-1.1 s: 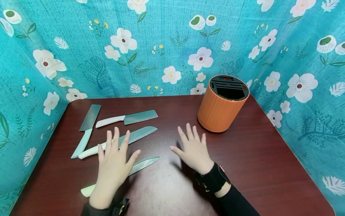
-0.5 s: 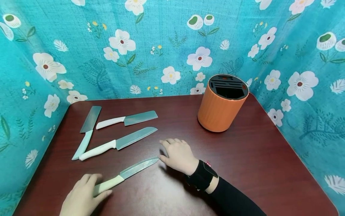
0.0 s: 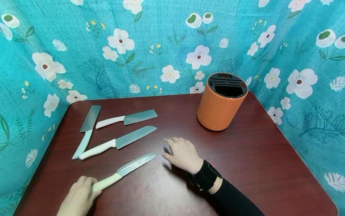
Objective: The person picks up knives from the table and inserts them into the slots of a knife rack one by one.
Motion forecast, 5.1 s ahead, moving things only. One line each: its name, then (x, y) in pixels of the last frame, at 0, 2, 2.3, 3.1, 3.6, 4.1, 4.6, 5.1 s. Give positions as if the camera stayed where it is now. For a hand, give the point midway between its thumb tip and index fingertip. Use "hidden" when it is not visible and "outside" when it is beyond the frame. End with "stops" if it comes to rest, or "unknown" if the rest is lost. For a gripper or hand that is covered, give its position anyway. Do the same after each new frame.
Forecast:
pointed knife with pale green handle: (119, 174) hidden hidden (236, 45) (225, 61) (216, 73) stops
left hand: (95, 186) (139, 131) (138, 158) (127, 176) (127, 176) (127, 176) (125, 172) (122, 169)

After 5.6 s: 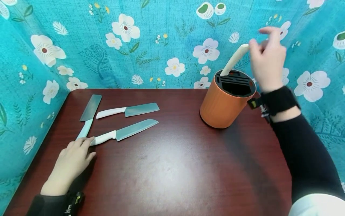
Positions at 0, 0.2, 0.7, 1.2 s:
santoku knife with white handle: (117, 135) (117, 135) (118, 135) (116, 127)
left hand: (92, 146) (90, 142) (88, 145) (80, 128)
right hand: (239, 43) (195, 85) (158, 163) (162, 159)

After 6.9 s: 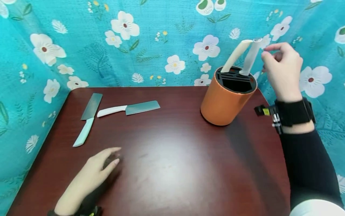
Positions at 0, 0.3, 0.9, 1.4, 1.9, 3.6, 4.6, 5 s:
small cleaver with pale pink handle: (127, 109) (127, 109) (127, 109) (132, 102) (131, 95) (261, 43) (263, 45) (267, 36)
left hand: (116, 153) (94, 134) (100, 111) (104, 105) (105, 83) (117, 152) (120, 159) (121, 160)
right hand: (254, 53) (203, 107) (161, 161) (160, 163) (158, 162) outside (284, 2) outside

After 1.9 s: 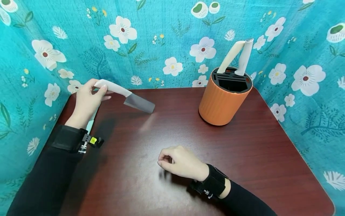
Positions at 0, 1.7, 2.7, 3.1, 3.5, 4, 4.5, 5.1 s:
small cleaver with pale pink handle: (129, 97) (253, 43) (255, 46) (259, 37) (257, 41) (242, 63) (236, 75) (229, 75)
left hand: (104, 85) (115, 152) (119, 159) (120, 160) (121, 161) (120, 163) (120, 163) (75, 143)
right hand: (156, 162) outside (273, 4) outside outside (251, 36) (237, 60) (208, 98)

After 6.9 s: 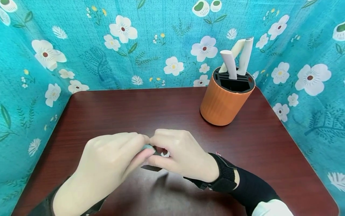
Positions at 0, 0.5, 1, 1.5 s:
cleaver with light blue handle: (151, 163) (179, 122) (272, 36) (267, 47)
left hand: (143, 149) (126, 129) (121, 156) (120, 167)
right hand: (144, 154) (179, 101) outside (276, 15)

